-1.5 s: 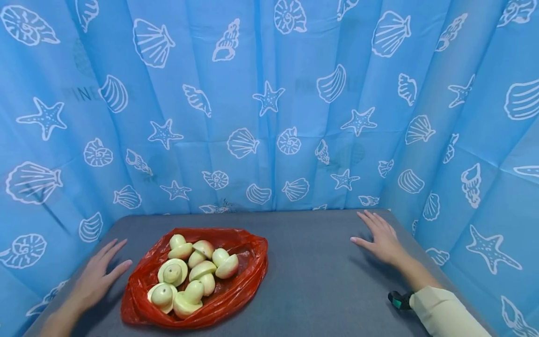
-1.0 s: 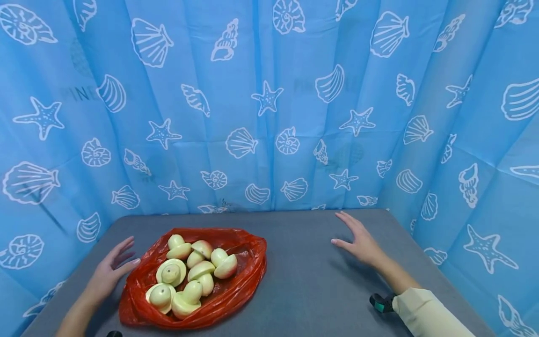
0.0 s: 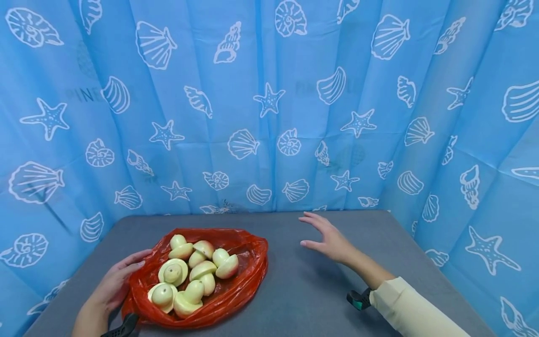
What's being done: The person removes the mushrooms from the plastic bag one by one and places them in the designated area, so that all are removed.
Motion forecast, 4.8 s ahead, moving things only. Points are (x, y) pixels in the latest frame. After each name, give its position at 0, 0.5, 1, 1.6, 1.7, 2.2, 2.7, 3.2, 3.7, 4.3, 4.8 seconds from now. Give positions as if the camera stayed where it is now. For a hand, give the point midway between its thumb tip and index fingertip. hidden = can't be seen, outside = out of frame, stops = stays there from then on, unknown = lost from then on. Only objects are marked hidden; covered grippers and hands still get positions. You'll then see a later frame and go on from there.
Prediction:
cream mushroom with reddish cap: (226, 263) (226, 263) (226, 263) (226, 263) (226, 263) (223, 263) (228, 263) (235, 252) (252, 231) (262, 226) (271, 225)
right hand: (304, 231) (281, 230) (265, 236) (240, 248) (235, 250) (223, 261) (228, 259) (238, 248) (256, 231) (267, 227) (275, 225)

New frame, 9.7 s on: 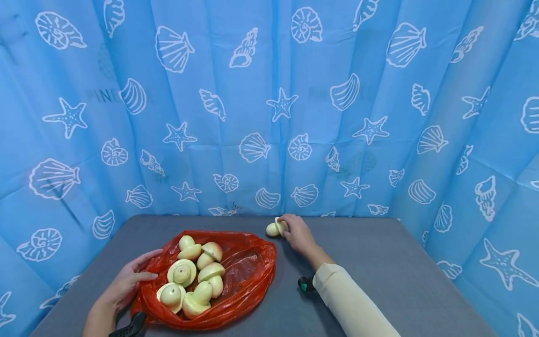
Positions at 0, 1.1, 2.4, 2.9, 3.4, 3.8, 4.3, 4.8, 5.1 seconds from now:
cream mushroom with reddish cap: (213, 278) (213, 278) (211, 278) (210, 280) (215, 283) (216, 289) (232, 268) (259, 251) (282, 239)
right hand: (285, 227) (245, 220) (213, 275) (211, 277) (217, 275) (215, 286) (232, 264) (261, 245) (285, 235)

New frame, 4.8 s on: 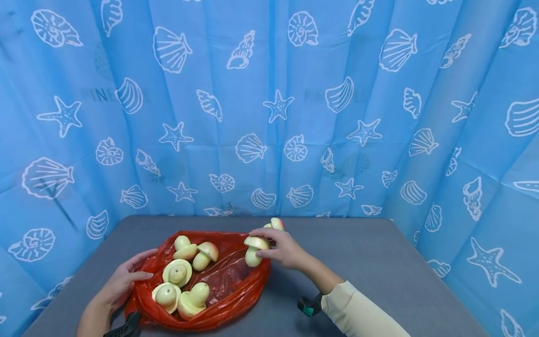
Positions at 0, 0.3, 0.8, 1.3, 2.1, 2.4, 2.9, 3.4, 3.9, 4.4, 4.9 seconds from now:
cream mushroom with reddish cap: (255, 250) (278, 239) (303, 245) (302, 237) (298, 227) stops
right hand: (257, 245) (281, 234) (305, 239) (305, 230) (304, 221) (304, 220) (311, 214) (299, 219) (265, 237) (238, 256) (213, 274)

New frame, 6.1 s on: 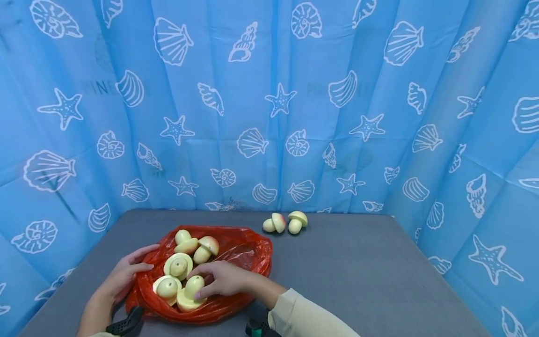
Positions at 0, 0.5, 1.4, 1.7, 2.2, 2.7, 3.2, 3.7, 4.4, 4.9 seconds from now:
cream mushroom with reddish cap: (191, 294) (203, 284) (254, 256) (275, 251) (309, 252) (323, 243) (323, 229) (322, 224) stops
right hand: (197, 288) (210, 277) (262, 254) (284, 250) (317, 251) (332, 244) (333, 233) (330, 229) (333, 231) (335, 233)

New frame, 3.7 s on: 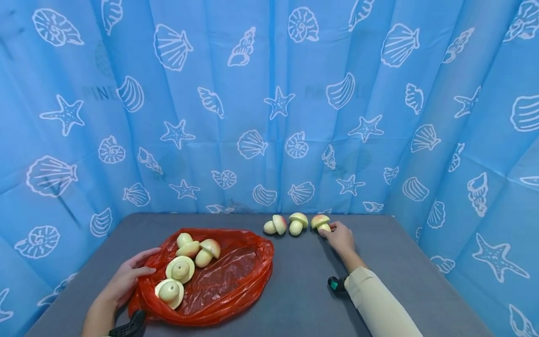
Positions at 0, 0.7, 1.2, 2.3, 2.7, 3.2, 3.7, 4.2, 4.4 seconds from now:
left hand: (164, 258) (164, 257) (166, 259) (161, 268) stops
right hand: (331, 230) (333, 232) (335, 233) (337, 232) (334, 224) (303, 221) (272, 222) (244, 228) (236, 232)

